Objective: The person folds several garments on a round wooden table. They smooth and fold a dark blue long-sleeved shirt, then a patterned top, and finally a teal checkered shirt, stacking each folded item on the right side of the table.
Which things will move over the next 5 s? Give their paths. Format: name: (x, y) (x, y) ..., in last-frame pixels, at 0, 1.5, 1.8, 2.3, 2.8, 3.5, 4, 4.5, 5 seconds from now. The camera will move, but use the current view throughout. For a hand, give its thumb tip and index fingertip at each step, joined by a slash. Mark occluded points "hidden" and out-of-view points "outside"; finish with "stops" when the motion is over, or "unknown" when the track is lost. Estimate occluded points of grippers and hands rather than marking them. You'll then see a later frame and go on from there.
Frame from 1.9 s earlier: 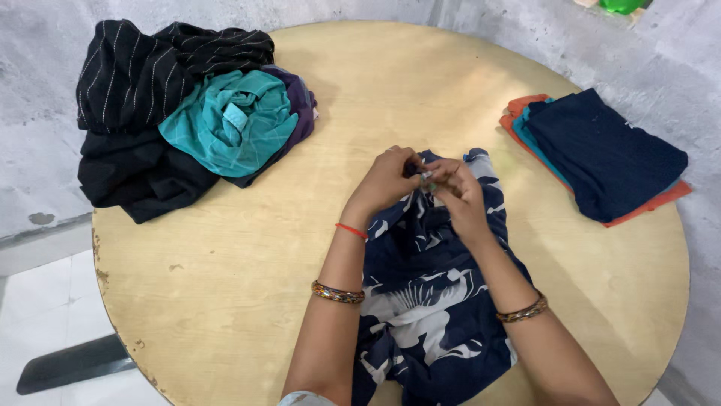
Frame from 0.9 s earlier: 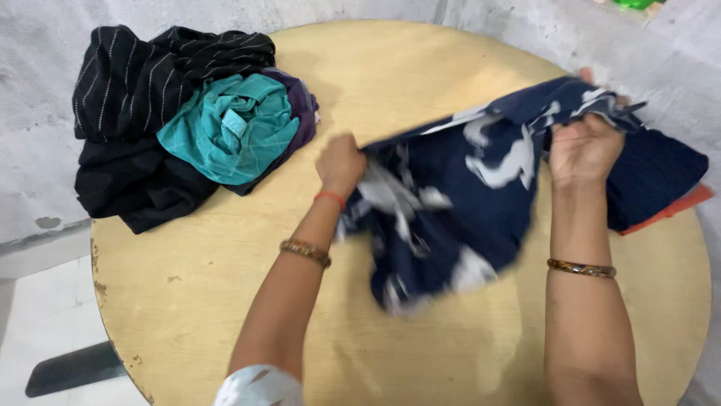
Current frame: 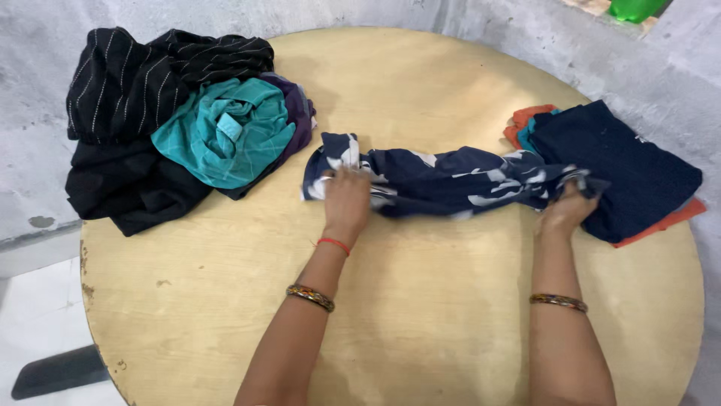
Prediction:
navy shirt with white floral pattern: (445, 183) (456, 194) (455, 204) (460, 207) (455, 206) (417, 223) (376, 236) (404, 202) (452, 204)
left hand: (374, 190)/(370, 176) (319, 232)/(335, 224) (334, 165)/(348, 154) (342, 207)/(346, 199) (339, 245)/(339, 239) (279, 201)/(277, 191) (286, 187)/(269, 160) (250, 159)/(251, 142) (273, 165)/(277, 164)
right hand: (573, 174)/(589, 161) (617, 203)/(605, 177) (623, 205)/(617, 185) (652, 208)/(650, 205) (652, 204)/(636, 196) (683, 212)/(661, 186) (485, 181)/(507, 176) (561, 161)/(578, 144) (624, 163)/(648, 155)

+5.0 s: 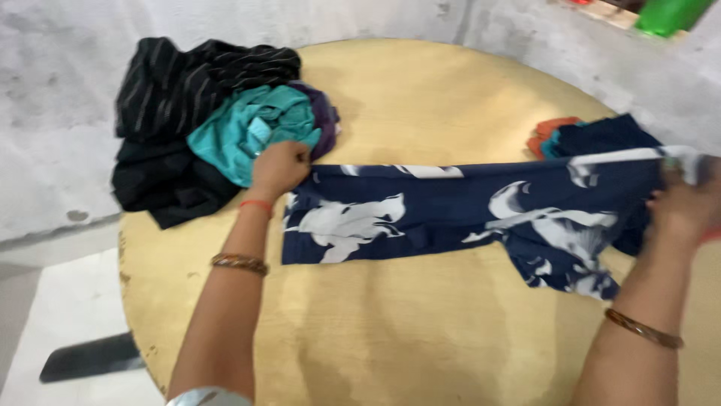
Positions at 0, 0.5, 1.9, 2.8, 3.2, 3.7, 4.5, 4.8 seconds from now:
navy shirt with white floral pattern: (473, 209) (499, 197) (414, 218) (412, 222) (418, 225) (407, 224) stops
left hand: (299, 165)/(303, 164) (315, 155)/(324, 146) (299, 165)/(277, 142) (541, 199)/(542, 192) (538, 282)/(538, 280) (481, 224)/(466, 194) (532, 287)/(538, 274) (505, 229)/(504, 224)
right hand: (649, 173)/(675, 166) (627, 177)/(651, 166) (588, 183)/(598, 170) (619, 204)/(620, 189) (613, 259)/(600, 251) (586, 206)/(582, 205) (576, 250)/(576, 255) (599, 216)/(594, 213)

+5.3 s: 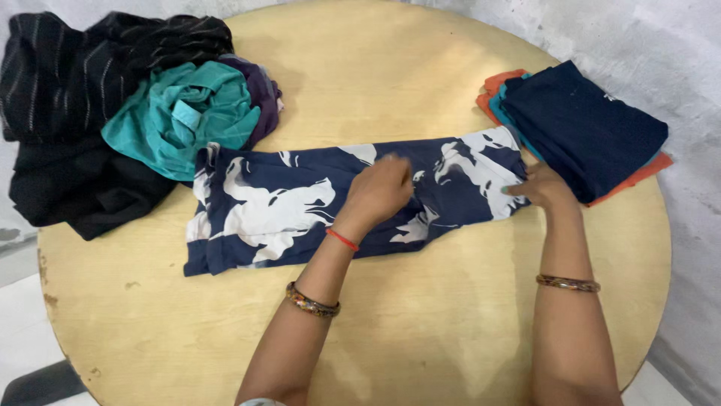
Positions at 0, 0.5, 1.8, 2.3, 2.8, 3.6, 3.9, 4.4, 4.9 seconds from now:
navy shirt with white floral pattern: (360, 203) (355, 204) (390, 210) (388, 210) (378, 205) (365, 208) (369, 209) (435, 217) (387, 213)
left hand: (404, 183)/(404, 179) (394, 216)/(404, 212) (238, 172)/(237, 164) (239, 183)/(237, 172) (235, 182)/(222, 161) (357, 156)/(342, 128) (436, 218)/(431, 183) (506, 216)/(508, 209) (344, 153)/(356, 158)
right hand: (506, 192)/(534, 171) (513, 195)/(534, 175) (257, 258)/(264, 251) (256, 274)/(239, 251) (243, 270)/(236, 248) (494, 189)/(532, 180) (507, 170)/(501, 162) (572, 160)/(560, 144) (455, 146)/(429, 141)

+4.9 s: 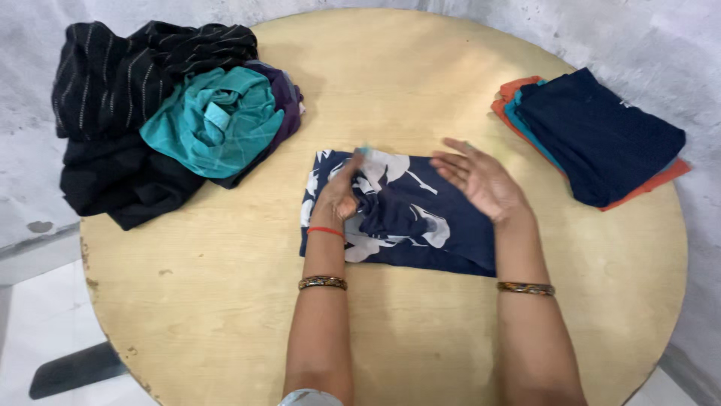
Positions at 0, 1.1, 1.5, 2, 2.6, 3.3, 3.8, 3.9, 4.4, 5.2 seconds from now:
left hand: (364, 153)/(375, 159) (347, 182)/(323, 163) (330, 226)/(322, 197) (357, 179)/(351, 160) (345, 170)/(336, 161) (325, 173)/(318, 142) (390, 191)/(370, 166) (384, 192)/(356, 168) (380, 187)/(350, 164) (350, 180)/(323, 179)
right hand: (470, 147)/(446, 143) (474, 176)/(481, 180) (475, 179)/(480, 180) (475, 180)/(482, 177) (473, 187)/(470, 168) (475, 193)/(462, 169) (405, 195)/(410, 170) (416, 186)/(430, 162) (397, 210)/(409, 183) (463, 194)/(470, 188)

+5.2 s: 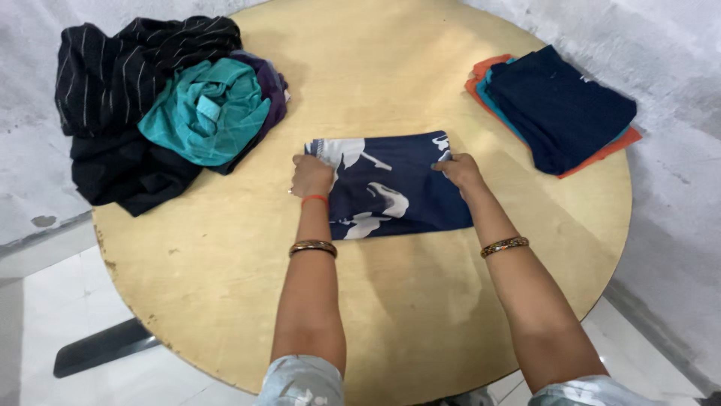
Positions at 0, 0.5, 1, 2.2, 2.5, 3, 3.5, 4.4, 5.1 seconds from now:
navy shirt with white floral pattern: (389, 186) (429, 151) (596, 65) (535, 85) stops
teal checkered shirt: (206, 112) (206, 112) (206, 112) (206, 112) (206, 112) (206, 112) (206, 112) (350, 96) (423, 168)
left hand: (328, 164)/(302, 165) (376, 108)/(378, 98) (526, 26)/(534, 10) (589, 76)/(578, 55) (574, 75)/(556, 50) (445, 115)/(424, 93) (349, 129)/(345, 119) (280, 127)/(286, 123) (353, 139)/(356, 137)
right hand: (435, 169)/(441, 162) (479, 169)/(475, 120) (611, 130)/(646, 88) (567, 123)/(620, 101) (566, 124)/(616, 103) (590, 142)/(634, 134) (348, 128)/(350, 99) (421, 69)/(400, 55) (503, 119)/(491, 120)

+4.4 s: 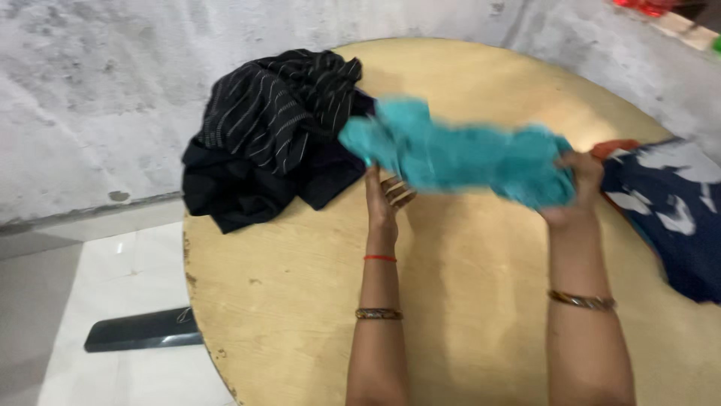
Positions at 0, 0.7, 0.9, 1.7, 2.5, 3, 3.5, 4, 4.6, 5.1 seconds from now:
teal checkered shirt: (462, 155) (519, 245) (522, 203) (533, 226) (573, 219) (545, 250) (478, 245) (461, 263) (545, 193) (522, 231)
left hand: (377, 169)/(380, 163) (444, 195)/(446, 191) (399, 182)/(397, 173) (455, 247)/(464, 234) (404, 182)/(407, 175) (535, 223)/(533, 185) (419, 187)/(406, 154) (440, 223)/(431, 223) (471, 160)/(467, 139) (395, 188)/(392, 177)
right hand: (568, 153)/(541, 129) (639, 221)/(619, 216) (682, 234)/(655, 219) (642, 242)/(654, 216) (699, 242)/outside (576, 252)/(571, 213) (477, 271)/(505, 209) (504, 267)/(493, 235) (639, 192)/(635, 180) (648, 247)/(636, 243)

